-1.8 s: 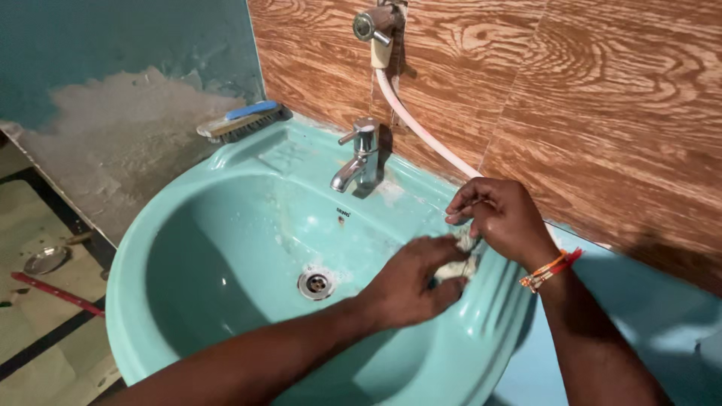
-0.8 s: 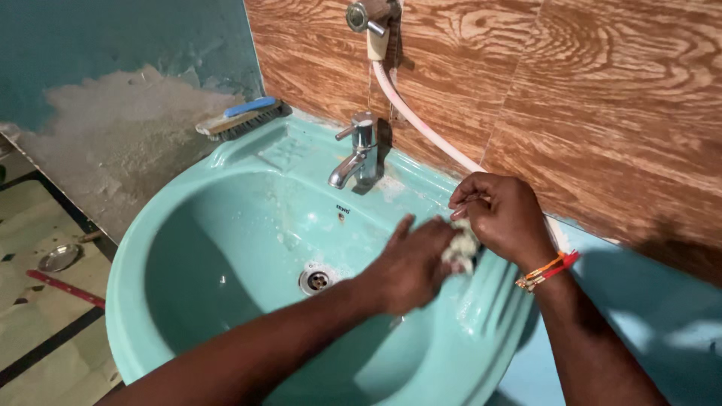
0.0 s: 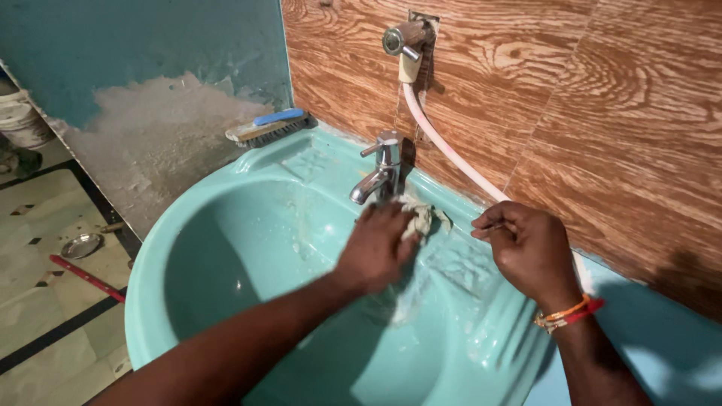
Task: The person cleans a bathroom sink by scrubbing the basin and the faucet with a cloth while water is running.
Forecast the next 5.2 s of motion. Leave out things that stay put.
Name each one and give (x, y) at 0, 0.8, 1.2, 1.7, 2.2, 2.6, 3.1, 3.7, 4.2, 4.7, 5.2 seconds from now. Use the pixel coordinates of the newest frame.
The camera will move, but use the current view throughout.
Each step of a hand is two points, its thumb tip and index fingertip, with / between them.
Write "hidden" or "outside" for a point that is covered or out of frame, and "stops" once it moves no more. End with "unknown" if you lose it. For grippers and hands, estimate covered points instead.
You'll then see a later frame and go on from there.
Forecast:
pale green cloth: (422, 219) (435, 216) (437, 217) (442, 217) (438, 246) (444, 238) (457, 239) (444, 251) (345, 191) (345, 174) (350, 186)
left hand: (417, 240)/(417, 216) (424, 222)/(421, 217) (408, 192)/(413, 195) (388, 177)/(392, 173) (468, 307)/(484, 299) (419, 254)/(449, 237) (437, 251)/(456, 237) (435, 265)/(447, 247) (339, 200)/(343, 180) (333, 180)/(334, 161) (347, 197)/(349, 181)
right hand: (498, 230)/(480, 228) (451, 251)/(457, 221) (460, 233)/(465, 222) (520, 206)/(516, 195) (495, 212)/(482, 206) (500, 217)/(488, 209) (496, 217)/(486, 209) (489, 221)/(479, 216) (482, 227)/(473, 222) (479, 229)/(479, 232) (481, 229)/(479, 233)

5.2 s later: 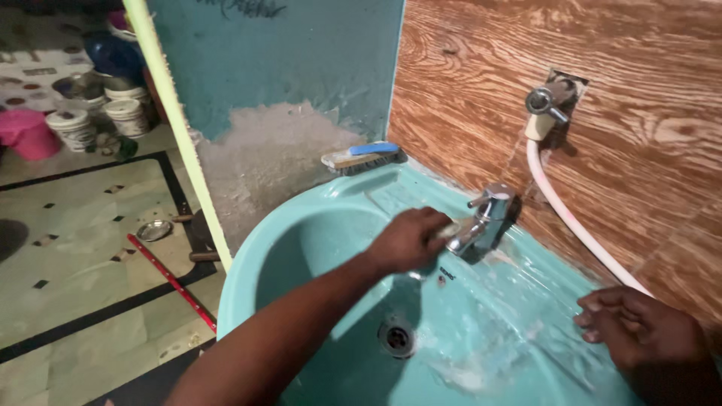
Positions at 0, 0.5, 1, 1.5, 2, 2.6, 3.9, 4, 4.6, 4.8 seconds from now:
pale green cloth: (448, 231) (410, 202) (409, 193) (404, 200) (409, 196) (409, 194) (410, 203) (410, 188) (436, 190) (457, 220)
left hand: (443, 243)/(447, 226) (405, 209)/(397, 195) (406, 197)/(400, 183) (404, 183)/(402, 178) (405, 178)/(409, 176) (406, 174)/(411, 171) (404, 200)/(400, 187) (404, 180)/(402, 174) (432, 191)/(426, 173) (457, 226)/(460, 209)
right hand: (595, 308)/(588, 311) (590, 309)/(586, 310) (589, 314)/(585, 310) (587, 315)/(584, 311) (592, 311)/(588, 315) (584, 302)/(580, 306) (582, 301)/(574, 307) (582, 302)/(575, 308) (577, 308)/(573, 310) (577, 306)/(574, 309)

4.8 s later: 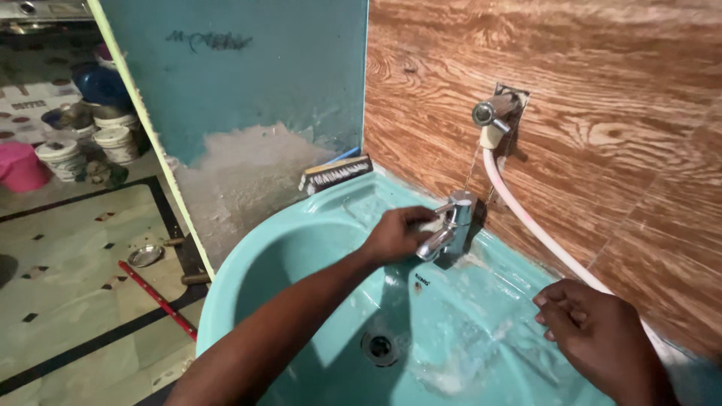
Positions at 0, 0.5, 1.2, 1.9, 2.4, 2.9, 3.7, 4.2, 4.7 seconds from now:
pale green cloth: (430, 226) (394, 241) (363, 270) (355, 249) (346, 262) (342, 269) (342, 278) (339, 283) (338, 284)
left hand: (430, 232)/(433, 214) (380, 246)/(384, 229) (361, 279)/(368, 264) (346, 242)/(349, 229) (335, 255)/(350, 246) (338, 264)/(348, 258) (340, 269)/(351, 263) stops
right hand: (544, 301)/(543, 305) (549, 304)/(547, 307) (547, 304)/(545, 306) (514, 320)/(515, 299) (436, 313)/(432, 283) (442, 304)/(443, 291) (441, 322)/(435, 293) (427, 328)/(428, 303) (424, 339)/(425, 332)

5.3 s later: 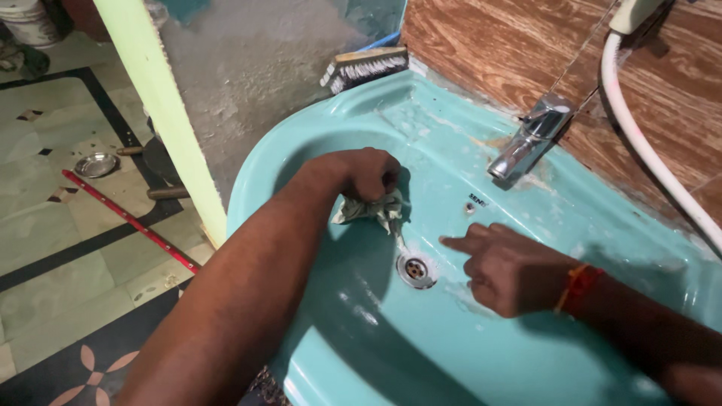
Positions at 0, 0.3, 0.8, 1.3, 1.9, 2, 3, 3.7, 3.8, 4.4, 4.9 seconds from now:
right hand: (483, 283)/(492, 291) (483, 280)/(503, 286) (481, 282)/(492, 282) (468, 288)/(483, 296) (453, 292)/(477, 300) (453, 296)/(469, 307) (453, 311)/(477, 317) (461, 297)/(479, 302) (460, 316)/(478, 318) (461, 303)/(477, 306) (465, 296)/(460, 291)

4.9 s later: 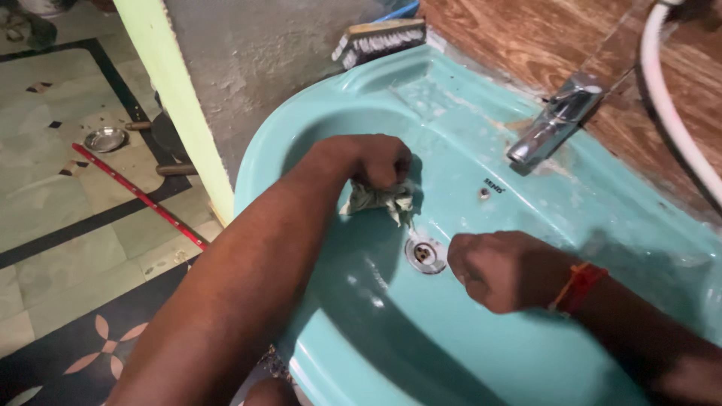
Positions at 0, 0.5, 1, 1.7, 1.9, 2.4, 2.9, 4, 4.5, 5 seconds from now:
pale green cloth: (379, 200) (374, 196) (374, 199) (371, 199) (369, 199) (370, 199) (371, 200) (426, 264) (420, 293) (429, 333)
left hand: (386, 186)/(395, 181) (380, 188)/(389, 179) (377, 189)/(389, 182) (374, 187)/(386, 182) (373, 186)/(386, 182) (375, 186)/(387, 181) (376, 187)/(386, 180) (371, 165)/(386, 168) (373, 189)/(373, 188) (357, 160)/(375, 158)
right hand: (474, 281)/(469, 275) (525, 170)/(524, 152) (554, 142)/(554, 102) (569, 140)/(570, 111) (569, 139)/(573, 116) (570, 140)/(574, 117) (560, 127)/(571, 113) (435, 277)/(412, 265) (427, 296)/(403, 279) (429, 301)/(408, 303)

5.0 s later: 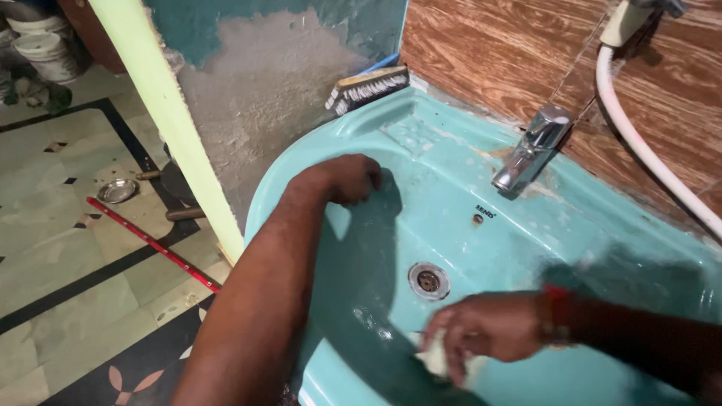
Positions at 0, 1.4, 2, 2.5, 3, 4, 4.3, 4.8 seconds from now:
pale green cloth: (442, 359) (426, 271) (342, 289) (375, 327) (391, 255) (359, 337) (447, 355) (414, 308)
left hand: (357, 193)/(374, 189) (375, 222)/(381, 208) (342, 201)/(356, 200) (340, 184)/(354, 183) (337, 189)/(351, 186) (343, 198)/(352, 197) (339, 200)/(351, 198) (337, 209)/(350, 205)
right hand: (439, 326)/(419, 330) (430, 279)/(427, 268) (382, 311)/(344, 281) (408, 357)/(415, 354) (391, 233)/(387, 228) (386, 345)/(356, 320) (462, 345)/(411, 340) (375, 277)/(354, 268)

